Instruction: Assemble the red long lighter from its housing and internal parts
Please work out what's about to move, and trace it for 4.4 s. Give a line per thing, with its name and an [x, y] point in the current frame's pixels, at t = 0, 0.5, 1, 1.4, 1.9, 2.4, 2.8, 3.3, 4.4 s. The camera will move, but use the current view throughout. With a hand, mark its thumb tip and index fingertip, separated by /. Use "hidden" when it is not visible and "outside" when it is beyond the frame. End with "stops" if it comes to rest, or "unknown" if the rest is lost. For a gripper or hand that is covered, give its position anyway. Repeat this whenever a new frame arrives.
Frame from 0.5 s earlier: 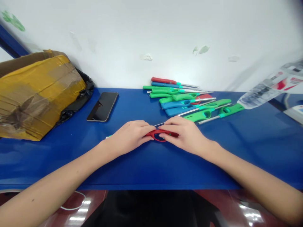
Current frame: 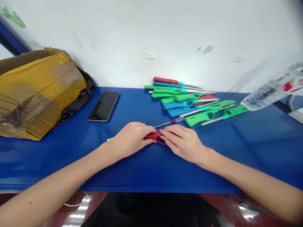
red long lighter: [158, 137] [158, 138] [158, 139] [158, 139] [160, 136] [160, 133] [162, 132] [160, 131] [158, 131]
left hand: [155, 139]/[157, 135] [155, 139]/[157, 136] [157, 139]/[157, 136] [158, 144]/[159, 136] [161, 138]/[163, 138] [158, 136]/[159, 130] [157, 134]/[158, 131] [158, 133]/[159, 130] [159, 134]/[156, 130]
right hand: [165, 137]/[160, 134] [164, 138]/[162, 135] [165, 136]/[162, 134] [164, 136]/[163, 135] [164, 137]/[164, 133] [166, 135]/[166, 130] [166, 133]/[166, 130] [165, 131]/[166, 128] [167, 132]/[161, 132]

